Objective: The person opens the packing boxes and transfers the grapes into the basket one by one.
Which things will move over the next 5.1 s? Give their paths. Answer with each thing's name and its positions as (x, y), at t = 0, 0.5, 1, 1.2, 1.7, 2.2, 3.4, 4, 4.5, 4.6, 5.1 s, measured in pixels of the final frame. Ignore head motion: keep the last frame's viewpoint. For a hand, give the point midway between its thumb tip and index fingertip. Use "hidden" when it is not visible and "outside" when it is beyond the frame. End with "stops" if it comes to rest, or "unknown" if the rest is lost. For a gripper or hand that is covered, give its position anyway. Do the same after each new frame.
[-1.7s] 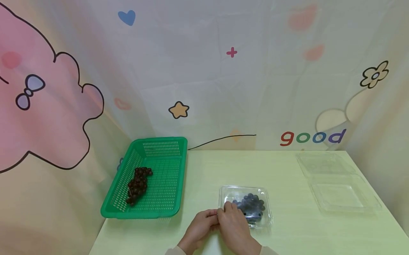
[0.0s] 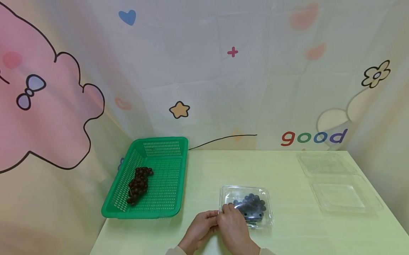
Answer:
right hand: (225, 212) (225, 211) (225, 211) (225, 211) (225, 211) (224, 210) (233, 204) (241, 205) (245, 207) (246, 207) (253, 207)

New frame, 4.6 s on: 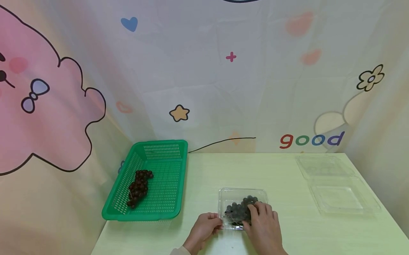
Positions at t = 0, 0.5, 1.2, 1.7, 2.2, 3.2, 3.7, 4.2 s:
right hand: (245, 209) (252, 209) (255, 210) (255, 210) (256, 210) (256, 209) (258, 208) (261, 208)

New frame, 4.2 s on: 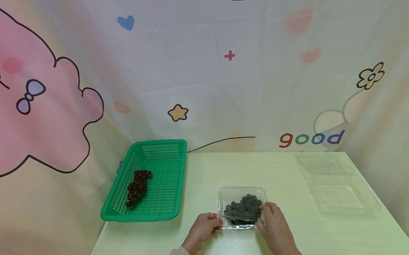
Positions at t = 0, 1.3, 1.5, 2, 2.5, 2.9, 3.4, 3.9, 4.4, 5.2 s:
clear plastic clamshell box: (243, 208) (243, 206) (243, 206) (244, 206) (244, 205) (243, 204) (244, 201) (244, 197) stops
right hand: (261, 208) (265, 194) (265, 192) (265, 187) (265, 182) (265, 178) (264, 173) (262, 170) (262, 171) (262, 174)

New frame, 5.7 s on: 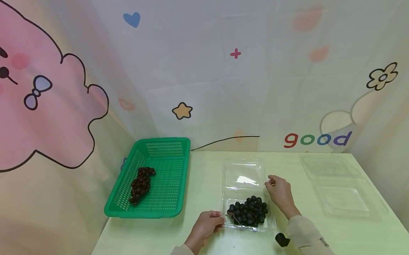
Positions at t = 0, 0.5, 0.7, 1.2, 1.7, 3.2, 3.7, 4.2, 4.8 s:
right hand: (265, 177) (265, 179) (264, 180) (264, 179) (266, 179) (270, 196) (268, 201) (267, 206) (268, 209)

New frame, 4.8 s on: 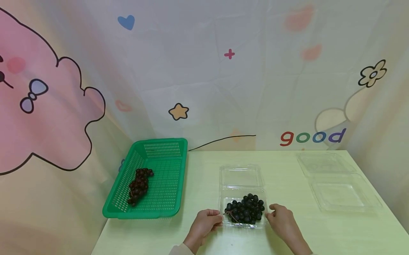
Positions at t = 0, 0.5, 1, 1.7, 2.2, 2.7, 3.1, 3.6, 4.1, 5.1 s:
left hand: (224, 209) (221, 206) (222, 201) (232, 204) (232, 209) (229, 207) (228, 206) (229, 205) (233, 205) (233, 201)

